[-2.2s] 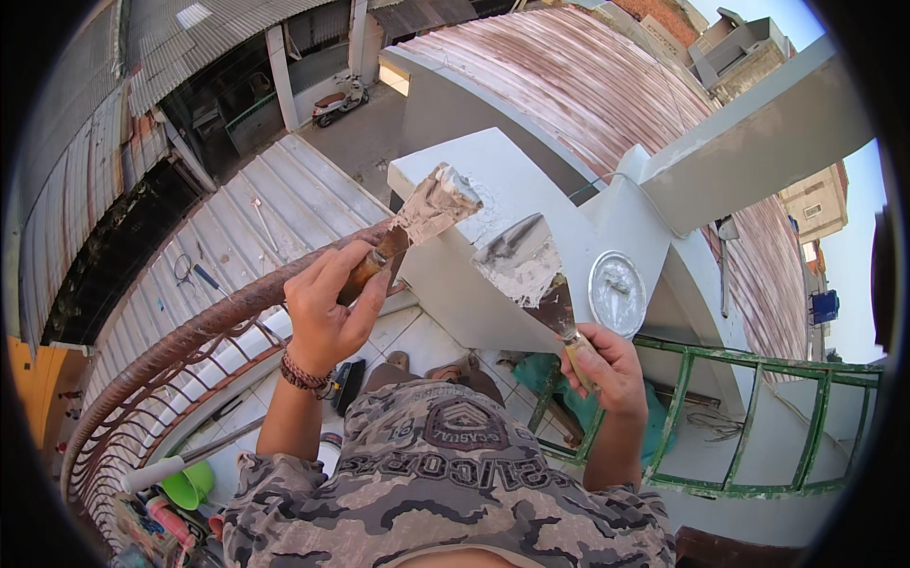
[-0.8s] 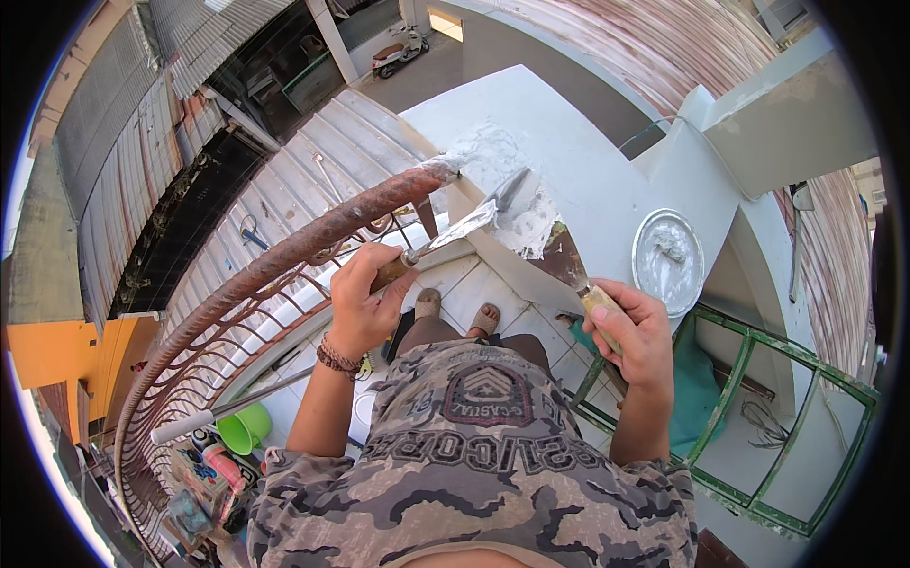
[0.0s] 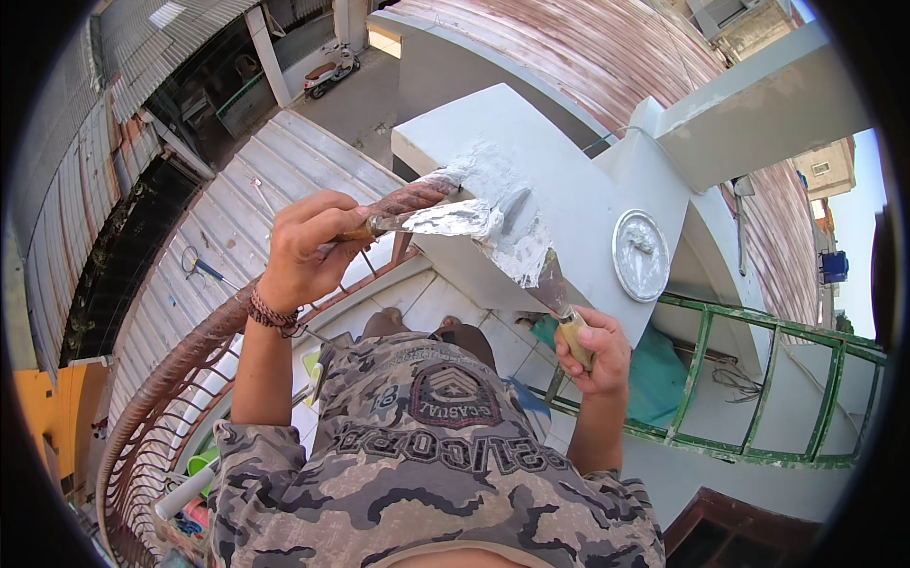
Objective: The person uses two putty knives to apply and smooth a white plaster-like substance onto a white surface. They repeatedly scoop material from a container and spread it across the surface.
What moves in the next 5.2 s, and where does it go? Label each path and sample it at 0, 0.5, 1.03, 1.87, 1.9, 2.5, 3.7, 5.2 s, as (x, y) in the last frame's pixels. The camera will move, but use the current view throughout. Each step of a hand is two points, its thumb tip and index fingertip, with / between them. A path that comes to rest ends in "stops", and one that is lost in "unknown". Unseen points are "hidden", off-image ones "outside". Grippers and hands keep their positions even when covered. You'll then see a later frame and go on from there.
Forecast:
narrow putty knife with brown handle: (405, 223) (362, 158) (313, 122) (319, 124) (319, 128) (329, 122) (312, 101) (322, 109)
wide putty knife with pale handle: (549, 287) (577, 274) (569, 243) (571, 213) (567, 212) (541, 173) (552, 144) (520, 171)
left hand: (362, 240)/(361, 219) (346, 195)/(338, 189) (311, 142)/(307, 152) (324, 154)/(315, 150) (325, 153)/(316, 150) (333, 148)/(325, 144) (319, 129)/(307, 126) (327, 136)/(313, 132)
right hand: (586, 330)/(555, 308) (597, 320)/(570, 300) (586, 277)/(578, 263) (620, 229)/(606, 222) (621, 220)/(606, 216) (567, 117)/(561, 144) (555, 82)/(563, 108) (534, 193)/(532, 176)

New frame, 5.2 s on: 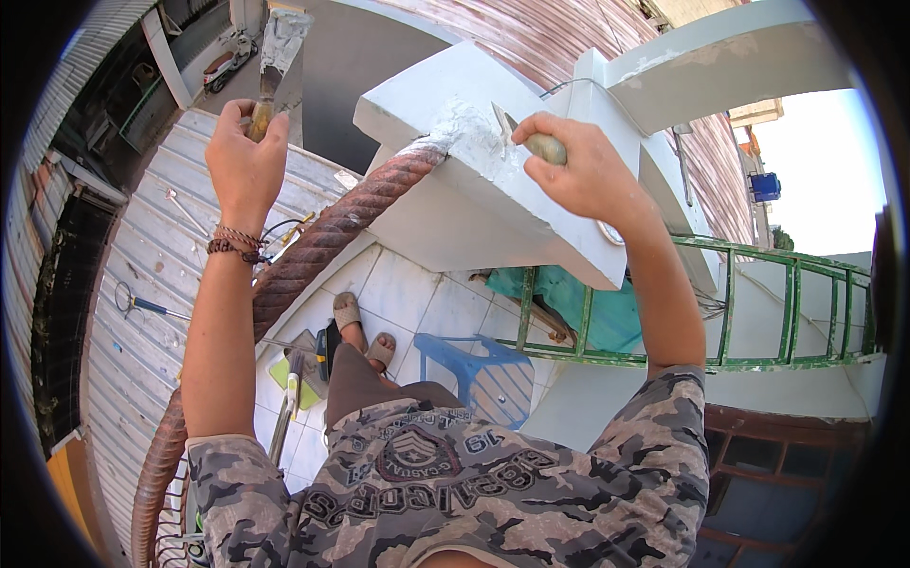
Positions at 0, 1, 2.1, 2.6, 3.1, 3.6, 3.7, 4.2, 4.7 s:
narrow putty knife with brown handle: (270, 81) (261, 85) (261, 80) (255, 77) (249, 76) stops
wide putty knife with pale handle: (518, 133) (512, 198) (488, 113) (468, 100) (458, 87) (507, 102) (497, 107) (465, 60) (475, 102)
left hand: (280, 113)/(260, 112) (274, 115)/(254, 116) (273, 112)/(252, 112) (268, 106)/(246, 104) stops
right hand: (537, 156)/(528, 139) (510, 265)/(518, 226) (424, 61)/(450, 74) (388, 57)/(431, 67) (397, 49)/(430, 63) (461, 47)/(482, 56) (450, 55)/(475, 65) (472, 31)/(471, 29) (425, 57)/(440, 70)

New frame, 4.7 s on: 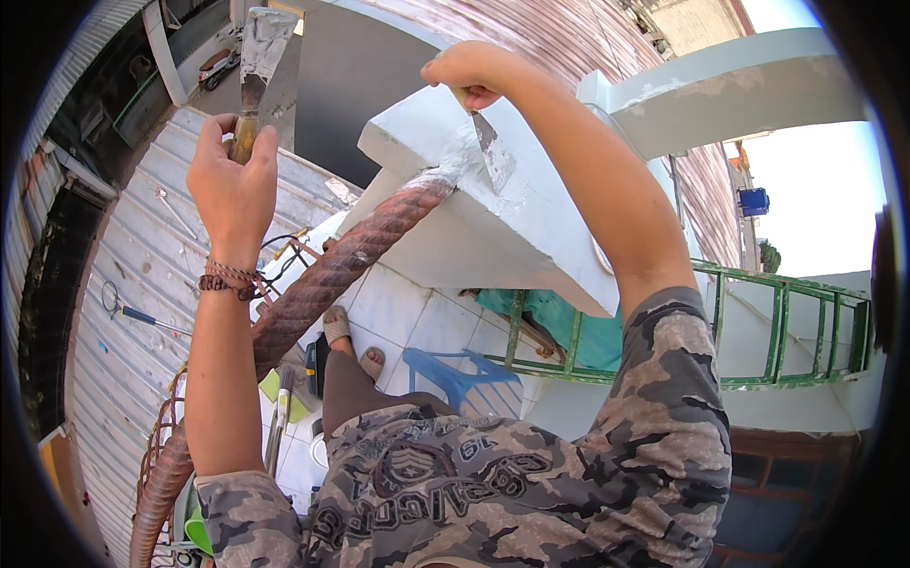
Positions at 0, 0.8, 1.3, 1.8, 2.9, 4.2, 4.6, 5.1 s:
wide putty knife with pale handle: (482, 128) (473, 133) (496, 148) (557, 135) (536, 197) (481, 226) (474, 206) (485, 199)
right hand: (435, 79)/(448, 92) (425, 81)/(446, 101) (448, 91)/(470, 110) (587, 138)/(576, 124) (530, 236)/(537, 210) (493, 281)/(488, 239) (479, 249)/(476, 210) (496, 242)/(490, 200)

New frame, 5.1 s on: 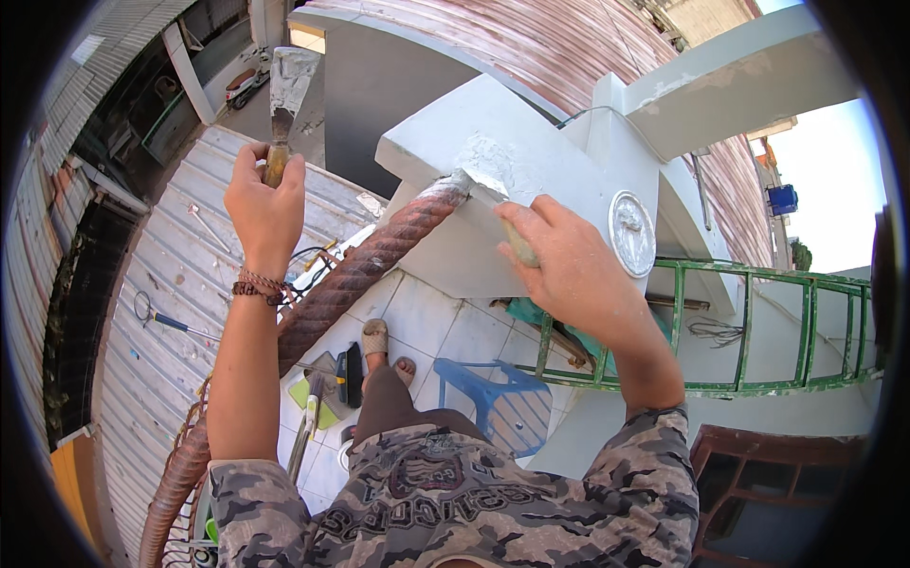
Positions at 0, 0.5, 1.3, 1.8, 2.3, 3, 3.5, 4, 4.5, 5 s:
narrow putty knife with brown handle: (282, 122) (283, 124) (281, 122) (279, 123) (279, 124) (256, 142) (264, 157) (286, 156) (312, 149) (242, 149)
wide putty knife with pale handle: (499, 206) (523, 170) (538, 194) (547, 215) (578, 265) (569, 167) (627, 184) (637, 186) (629, 188) (596, 183)
left hand: (296, 156)/(277, 155) (296, 158)/(276, 158) (296, 156)/(278, 156) (295, 156)/(274, 153) (294, 157)/(275, 155) (276, 173)/(258, 167) (277, 187)/(260, 180) (293, 188)/(274, 176) (312, 185)/(290, 175) (263, 180)/(244, 175)
right hand: (511, 247)/(504, 206) (529, 215)/(523, 178) (541, 260)/(541, 216) (536, 281)/(543, 241) (614, 312)/(621, 281) (640, 133)/(605, 130) (708, 253)/(689, 219) (705, 181)/(671, 166) (661, 148)/(650, 158) (617, 156)/(610, 157)

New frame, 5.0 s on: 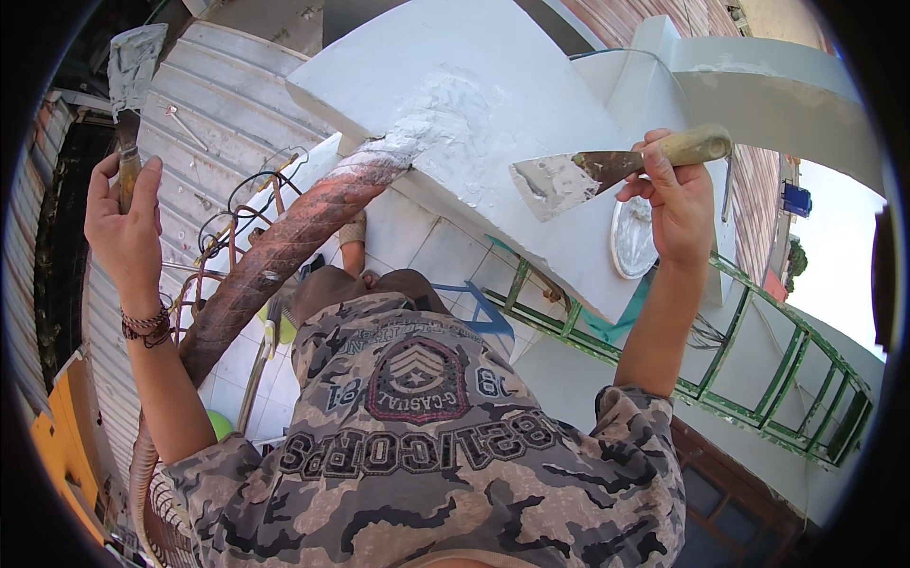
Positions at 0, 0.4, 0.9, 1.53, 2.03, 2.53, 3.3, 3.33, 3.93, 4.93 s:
narrow putty knife with brown handle: (128, 128) (105, 139) (102, 145) (104, 145) (99, 134) (98, 147) (99, 143) (102, 140) (107, 130) (109, 118)
wide putty knife with pale handle: (609, 168) (554, 169) (599, 139) (562, 142) (485, 31) (430, 43) (475, 75) (486, 94) (519, 110) (478, 20)
left hand: (154, 159)/(138, 153) (132, 169)/(118, 163) (129, 173)/(118, 170) (131, 173)/(120, 168) (128, 162)/(119, 158) (126, 174)/(116, 169) (127, 165)/(118, 164) (128, 165)/(118, 163) (131, 154)/(123, 154) (134, 147)/(124, 146)
right hand: (650, 144)/(639, 136) (581, 145)/(578, 128) (635, 109)/(624, 99) (573, 122)/(559, 98) outside/(455, 1) (392, 14)/(402, 18) (438, 27)/(437, 30) (450, 53)/(446, 53) (485, 81)/(476, 68) outside

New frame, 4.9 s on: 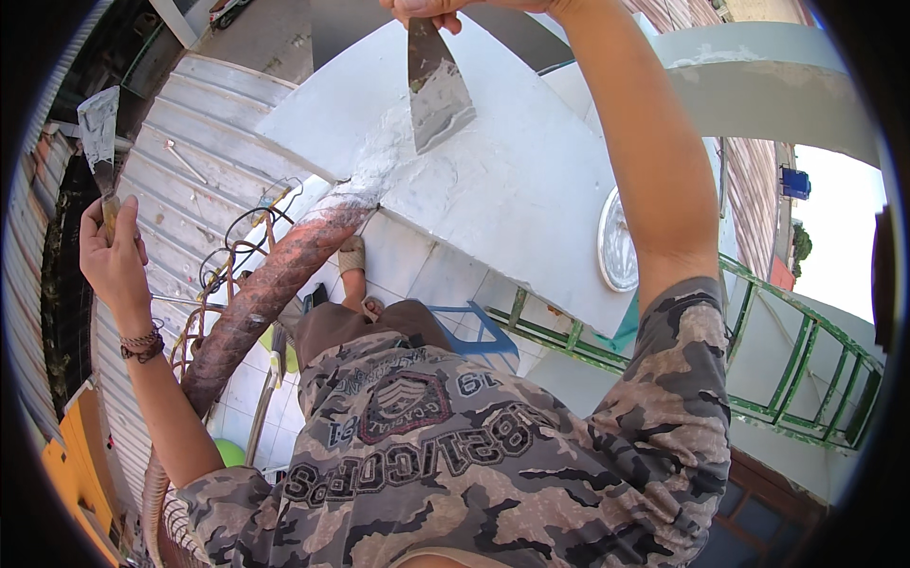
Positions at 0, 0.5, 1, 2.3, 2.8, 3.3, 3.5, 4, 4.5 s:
narrow putty knife with brown handle: (104, 175) (113, 166) (114, 165) (232, 76) (247, 88) (297, 47) (309, 19) (317, 9) outside
wide putty knife with pale handle: (427, 54) (406, 57) (389, 120) (456, 138) (473, 170) (579, 105) (555, 88) (570, 93) (517, 140)
left hand: (130, 201)/(121, 199) (138, 190)/(127, 188) (141, 189)/(129, 189) (237, 112)/(221, 106) (247, 129)/(227, 117) (294, 82)/(274, 71) (303, 59)/(283, 45) (311, 46)/(288, 31) (319, 32)/(296, 18)
right hand: (390, 27)/(396, 30) (373, 34)/(389, 39) (350, 122)/(357, 113) (466, 166)/(451, 141) (464, 202)/(457, 176) (578, 116)/(573, 99) (558, 111)/(552, 90) (566, 126)/(565, 99) (509, 180)/(503, 155)

